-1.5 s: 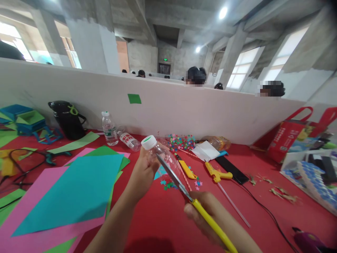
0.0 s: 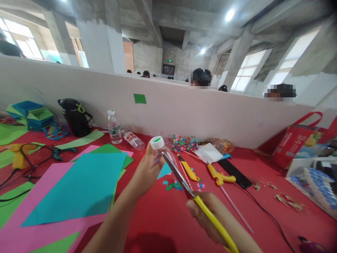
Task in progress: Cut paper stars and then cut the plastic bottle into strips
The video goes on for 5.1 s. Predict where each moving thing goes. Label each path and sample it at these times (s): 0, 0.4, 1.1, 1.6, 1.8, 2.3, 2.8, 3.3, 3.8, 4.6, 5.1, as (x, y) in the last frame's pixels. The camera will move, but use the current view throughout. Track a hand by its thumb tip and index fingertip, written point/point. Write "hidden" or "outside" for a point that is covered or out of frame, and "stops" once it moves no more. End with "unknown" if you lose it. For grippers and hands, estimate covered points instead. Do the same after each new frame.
clear cut plastic bottle top with white cap: (164, 155) (163, 154) (178, 162) (179, 163) (178, 162) (171, 157) (152, 149) (152, 149) (159, 153) (152, 151) (158, 153)
large scissors with yellow and red handles: (194, 197) (193, 194) (216, 174) (198, 184) (198, 184) (205, 185) (201, 200) (196, 201) (194, 204) (191, 203) (191, 205)
left hand: (163, 156)/(167, 149) (165, 155)/(164, 147) (182, 162)/(178, 150) (185, 164)/(181, 154) (182, 165)/(182, 156) (177, 153)/(172, 149) (154, 141)/(154, 142) (153, 142)/(153, 143) (164, 146)/(159, 146) (158, 145)/(156, 144) (162, 146)/(159, 145)
right hand: (182, 200)/(195, 213) (184, 198)/(194, 214) (197, 180)/(199, 185) (192, 188)/(197, 192) (190, 188)/(193, 191) (192, 191)/(197, 193) (192, 218)/(199, 208) (189, 212)/(195, 217) (187, 210)/(195, 219) (178, 212)/(193, 219) (183, 210)/(186, 223)

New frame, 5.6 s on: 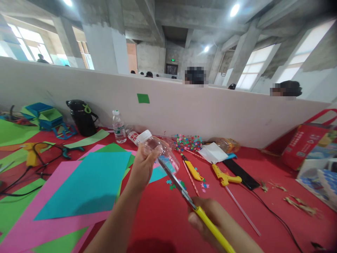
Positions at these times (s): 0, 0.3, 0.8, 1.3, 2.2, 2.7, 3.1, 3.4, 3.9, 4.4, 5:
clear cut plastic bottle top with white cap: (158, 151) (162, 153) (162, 154) (166, 156) (163, 155) (161, 154) (161, 154) (163, 154) (164, 154) (164, 153) (159, 151)
large scissors with yellow and red handles: (195, 207) (197, 207) (196, 207) (200, 208) (201, 207) (199, 208) (199, 207) (200, 203) (199, 202) (198, 201) (203, 198)
left hand: (164, 145)/(162, 143) (168, 148)/(166, 145) (169, 150)/(167, 146) (173, 149)/(168, 148) (173, 150)/(166, 145) (169, 153)/(167, 145) (168, 151)/(165, 145) (168, 154)/(166, 146) (168, 155)/(167, 146) (168, 156)/(167, 147) (156, 147)/(158, 136)
right hand: (185, 213)/(189, 218) (185, 212)/(198, 226) (185, 215)/(191, 228) (194, 217)/(191, 222) (190, 213)/(197, 226) (187, 217)/(198, 226) (190, 212)/(202, 225) (191, 206)/(203, 220) (189, 204)/(202, 217) (182, 207)/(199, 219) (191, 203)/(208, 213)

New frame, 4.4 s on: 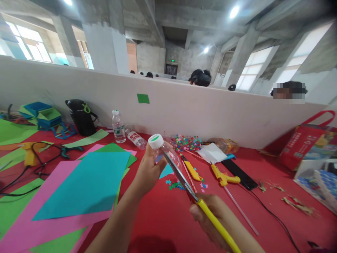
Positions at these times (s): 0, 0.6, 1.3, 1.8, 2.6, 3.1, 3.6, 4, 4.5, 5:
clear cut plastic bottle top with white cap: (164, 153) (159, 151) (163, 152) (161, 152) (155, 150) (156, 149) (153, 149) (156, 151) (161, 153) (165, 155)
large scissors with yellow and red handles: (197, 200) (203, 197) (202, 192) (203, 192) (199, 209) (200, 210) (197, 210) stops
left hand: (168, 155)/(167, 147) (156, 147)/(158, 136) (162, 159)/(163, 142) (167, 149)/(164, 144) (160, 147)/(158, 141) (163, 147)/(160, 142) (160, 147)/(157, 141) (161, 147)/(158, 141) (168, 151)/(165, 144) (172, 156)/(168, 148)
right hand: (182, 207)/(198, 218) (191, 203)/(207, 212) (190, 196)/(202, 208) (192, 198)/(202, 209) (195, 220)/(190, 208) (191, 216)/(195, 221) (182, 221)/(199, 225) (180, 216)/(198, 223) (184, 212)/(196, 223) (188, 209)/(197, 222)

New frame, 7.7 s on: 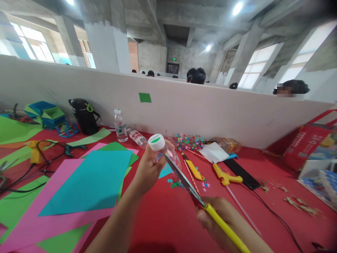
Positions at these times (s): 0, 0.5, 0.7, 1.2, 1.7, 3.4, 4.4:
clear cut plastic bottle top with white cap: (164, 155) (172, 153) (180, 157) (185, 159) (183, 160) (158, 150) (156, 149)
large scissors with yellow and red handles: (204, 205) (216, 180) (224, 176) (215, 180) (210, 185) hidden (195, 204)
left hand: (170, 154)/(170, 147) (177, 163)/(174, 144) (180, 161)/(180, 145) (190, 161)/(186, 146) (191, 165)/(189, 151) (165, 143)/(161, 142) (162, 142)/(157, 141)
right hand: (192, 208)/(209, 223) (204, 182)/(208, 197) (206, 177)/(209, 189) (200, 182)/(203, 187) (199, 185)/(201, 191) unknown

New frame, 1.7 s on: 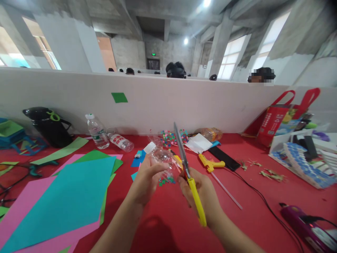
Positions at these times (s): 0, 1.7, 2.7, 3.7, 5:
clear cut plastic bottle top with white cap: (161, 160) (133, 154) (130, 154) (130, 153) (138, 156)
large scissors with yellow and red handles: (190, 179) hidden (175, 201) stops
left hand: (168, 163)/(166, 149) (139, 145)/(136, 145) (136, 144)/(132, 144) (136, 146)/(131, 144) (143, 149)/(140, 146)

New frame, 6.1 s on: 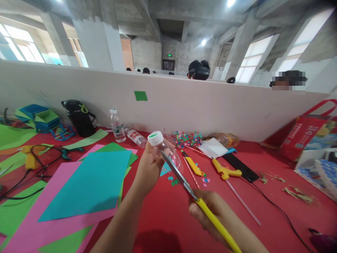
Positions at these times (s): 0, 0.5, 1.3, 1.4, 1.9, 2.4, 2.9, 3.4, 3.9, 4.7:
clear cut plastic bottle top with white cap: (165, 153) (164, 152) (163, 152) (163, 152) (165, 151) (170, 153) (177, 156) (184, 158) (182, 157) (150, 146)
large scissors with yellow and red handles: (197, 200) (197, 199) (198, 197) (199, 197) (201, 194) (203, 183) (206, 173) (223, 167) (218, 169) hidden
left hand: (172, 148)/(170, 146) (169, 147)/(170, 146) (166, 154)/(164, 141) (166, 153)/(164, 141) (171, 151)/(165, 143) (166, 158)/(169, 137) (175, 145)/(175, 136) (190, 161)/(185, 143) (190, 158)/(187, 150) (155, 138)/(151, 138)
right hand: (186, 206)/(199, 213) (184, 205)/(201, 217) (192, 202)/(203, 217) (189, 201)/(203, 218) (191, 198)/(204, 211) (192, 187)/(205, 201) (197, 173)/(201, 187) (204, 168)/(212, 188) (200, 170)/(207, 191) unknown

